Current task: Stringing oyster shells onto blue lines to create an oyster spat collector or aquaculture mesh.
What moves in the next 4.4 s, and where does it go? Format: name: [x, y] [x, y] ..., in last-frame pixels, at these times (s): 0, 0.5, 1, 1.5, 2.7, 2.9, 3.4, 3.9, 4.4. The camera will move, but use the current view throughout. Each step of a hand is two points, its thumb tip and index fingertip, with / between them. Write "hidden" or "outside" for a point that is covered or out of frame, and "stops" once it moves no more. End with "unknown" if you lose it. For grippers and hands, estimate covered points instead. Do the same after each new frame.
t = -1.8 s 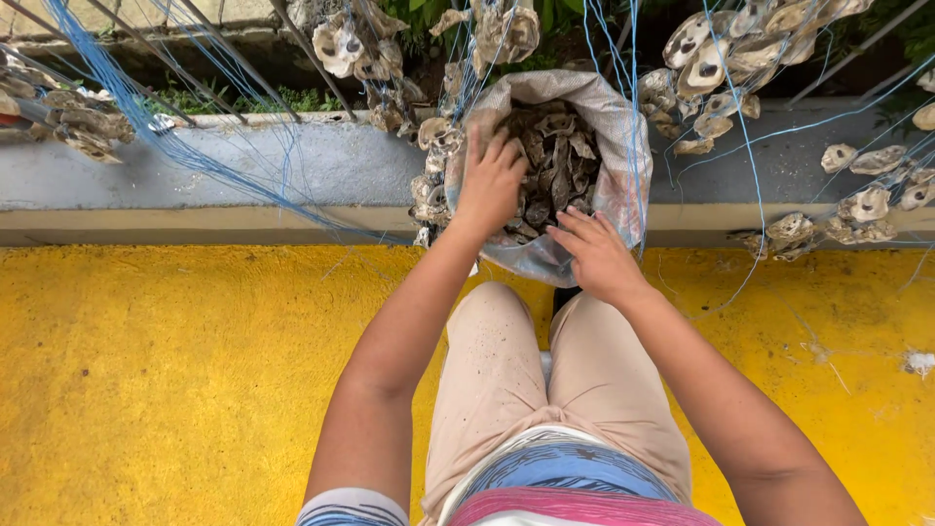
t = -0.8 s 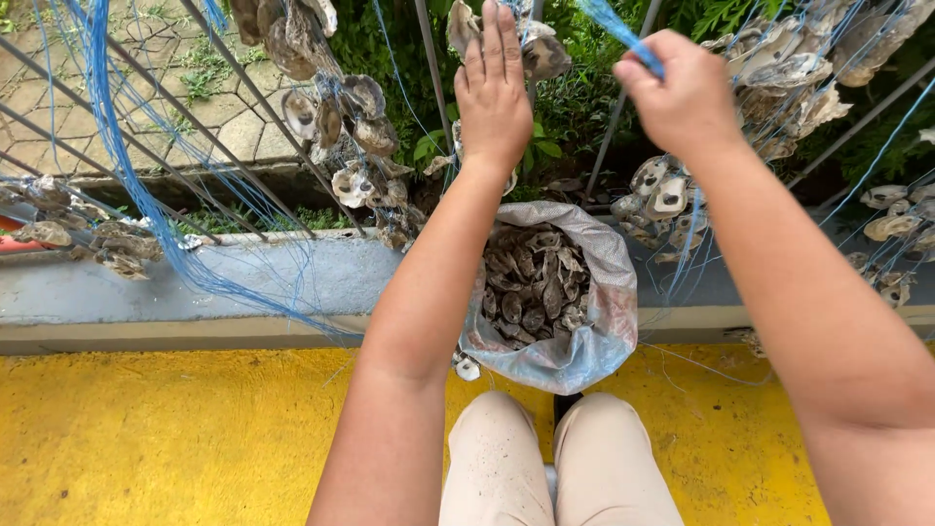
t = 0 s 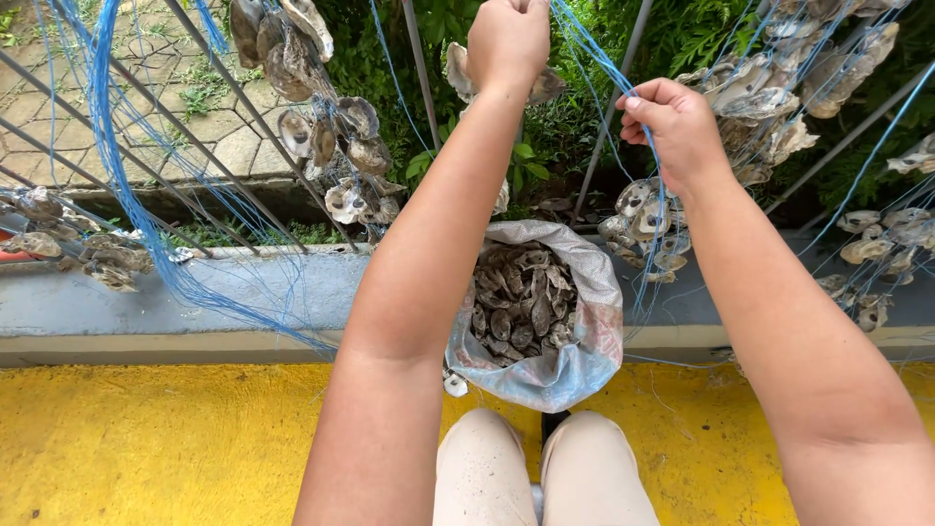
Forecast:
bundle of blue lines: [611, 70] [597, 66] [585, 119] [601, 165] [584, 196] [534, 227] [569, 204] [675, 250] [754, 247]
single blue line: hidden [546, 53] [511, 216] [524, 262] [484, 306] [502, 303] [519, 295] [274, 373] [480, 272]
left hand: outside/[537, 37] [538, 8]/[530, 30] [513, 284]/[524, 292] [492, 408]/[498, 415] [452, 358]/[467, 365] [496, 376]/[508, 385] [484, 431]/[480, 441] [237, 419]/[255, 432] [441, 385]/[434, 374]
right hand: [631, 98]/[622, 104] [617, 98]/[607, 104] [609, 178]/[611, 159] [607, 299]/[610, 304] [564, 361]/[550, 371] [523, 396]/[510, 372] [575, 408]/[576, 409] [710, 363]/[715, 363] [877, 483]/[855, 479]

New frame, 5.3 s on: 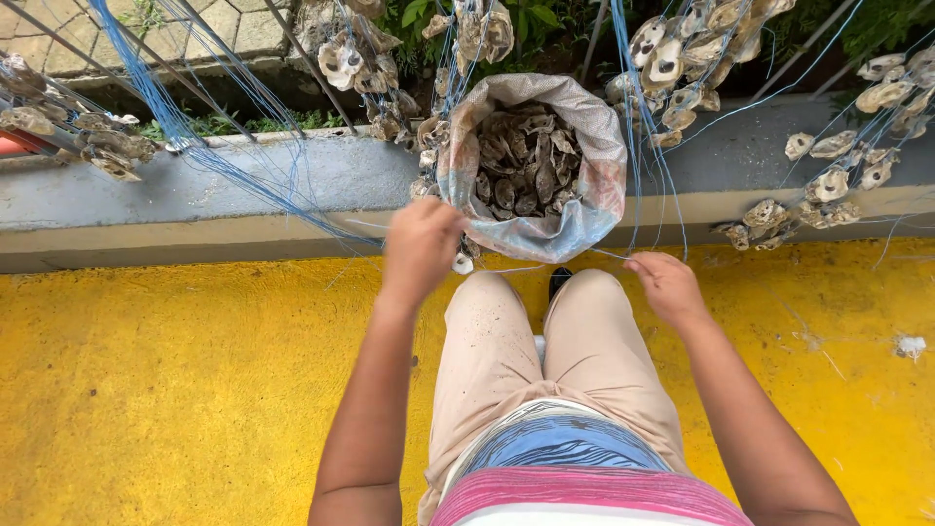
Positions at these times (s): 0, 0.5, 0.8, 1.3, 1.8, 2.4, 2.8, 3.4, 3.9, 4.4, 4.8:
single blue line: [533, 266] [527, 273] [543, 269] [563, 257] [647, 183] [658, 179] [591, 192] [546, 208] [539, 215] [531, 222] [551, 197]
gray-brown oyster shell: hidden hidden hidden hidden hidden hidden [552, 192] [520, 182] [520, 185] [506, 189] [513, 196]
left hand: [463, 219]/[457, 224] [445, 212]/[464, 218] [503, 225]/[513, 242] [581, 267]/[586, 273] [580, 221]/[582, 220] [525, 207]/[526, 210] [530, 187]/[532, 196] [504, 174]/[510, 177] [504, 172]/[519, 178] [498, 186]/[497, 166] [516, 196]/[510, 184]
right hand: [631, 263]/[628, 261] [565, 291]/[564, 290] [578, 278]/[563, 237] [584, 243]/[572, 237] [635, 205]/[625, 201] [644, 209]/[634, 205] [607, 190]/[598, 184] [560, 216]/[556, 211] [551, 223]/[548, 225] [546, 241]/[538, 245] [561, 223]/[552, 228]

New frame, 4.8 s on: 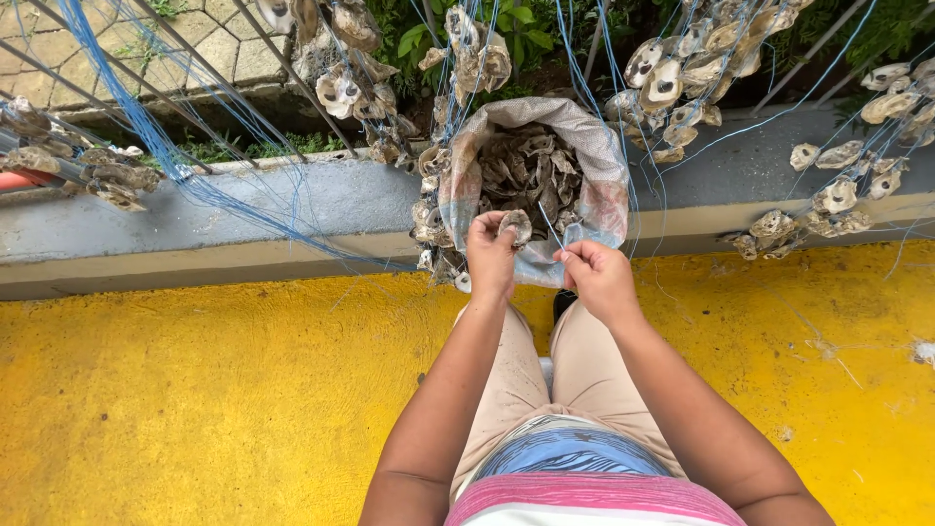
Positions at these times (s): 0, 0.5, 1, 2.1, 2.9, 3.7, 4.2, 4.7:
single blue line: [552, 229] [540, 243] [532, 220] [485, 185] [521, 206] [538, 149] [543, 131] [538, 11]
gray-brown oyster shell: [514, 226] [526, 227] [528, 241] [510, 230] [531, 244] [521, 101] outside outside
left hand: [517, 227]/[510, 215] [528, 232]/[519, 214] [541, 238]/[539, 230] [508, 241]/[515, 230] [535, 260]/[520, 250] [523, 106]/[523, 79] outside outside
right hand: [563, 255]/[555, 260] [547, 258]/[544, 261] [540, 226]/[546, 215] [531, 248]/[529, 251] [546, 258]/[548, 256] [587, 252]/[577, 224] [550, 183]/[538, 176] [545, 32]/[539, 39]

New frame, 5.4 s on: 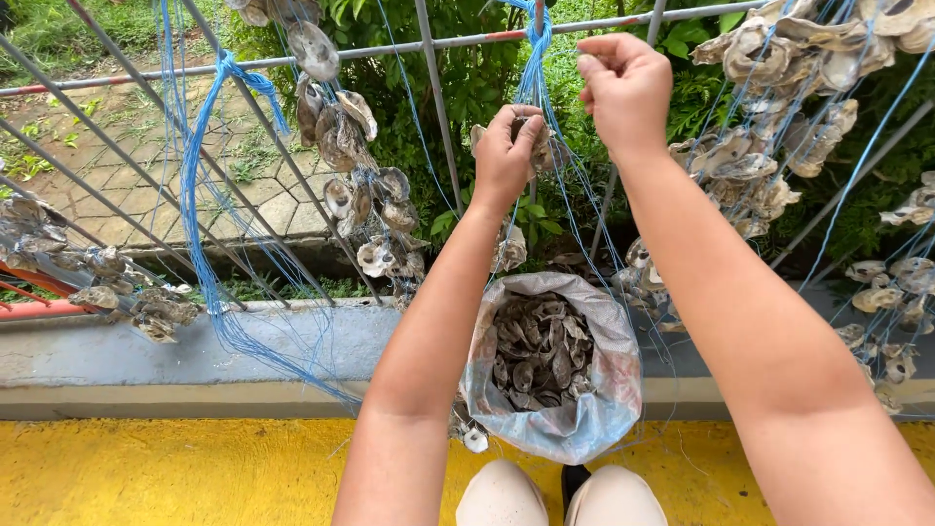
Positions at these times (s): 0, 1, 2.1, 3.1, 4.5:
single blue line: [562, 110] [548, 110] [583, 133] [639, 241] [636, 169]
right hand: [580, 57]/[579, 48] [557, 99]/[547, 95] [621, 144]/[604, 155] [756, 383]/[737, 387] outside

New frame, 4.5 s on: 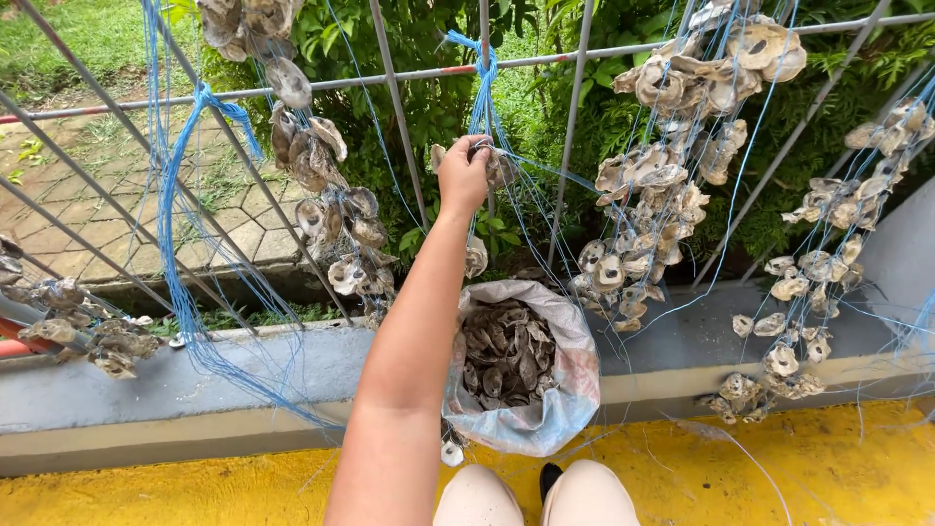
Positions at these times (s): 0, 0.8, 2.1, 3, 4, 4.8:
single blue line: [584, 183] [518, 162] [583, 332] [597, 343] [596, 349] [605, 345]
gray-brown oyster shell: [481, 148] [503, 147] hidden hidden hidden hidden
left hand: [488, 148]/[489, 139] [501, 154]/[506, 133] [510, 333]/[527, 324] [467, 347]/[467, 349] [507, 350]/[506, 346] [522, 353]/[530, 346]
right hand: [894, 484]/[884, 460] [521, 168]/[517, 175] [602, 374]/[588, 379] [618, 386]/[605, 386] [618, 393]/[603, 392] [629, 389]/[614, 385]

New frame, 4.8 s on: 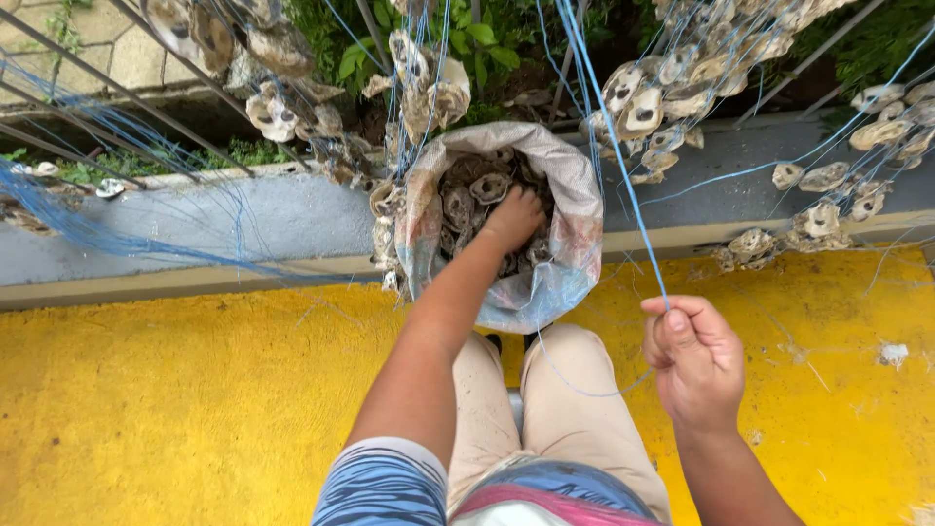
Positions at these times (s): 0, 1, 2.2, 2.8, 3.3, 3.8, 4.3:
single blue line: [650, 256] [617, 248] hidden hidden [692, 355] [540, 318] [582, 359]
small white oyster shell: hidden [518, 197] [438, 283] [429, 273] [438, 296] [469, 343] [467, 334]
left hand: [526, 223]/[536, 214] [516, 200]/[520, 184] [435, 280]/[448, 278] [423, 274]/[438, 273] [436, 298]/[444, 283] [459, 346]/[467, 300] [453, 329]/[463, 302]
right hand: [676, 318]/[654, 308] [631, 306]/[612, 303] unknown

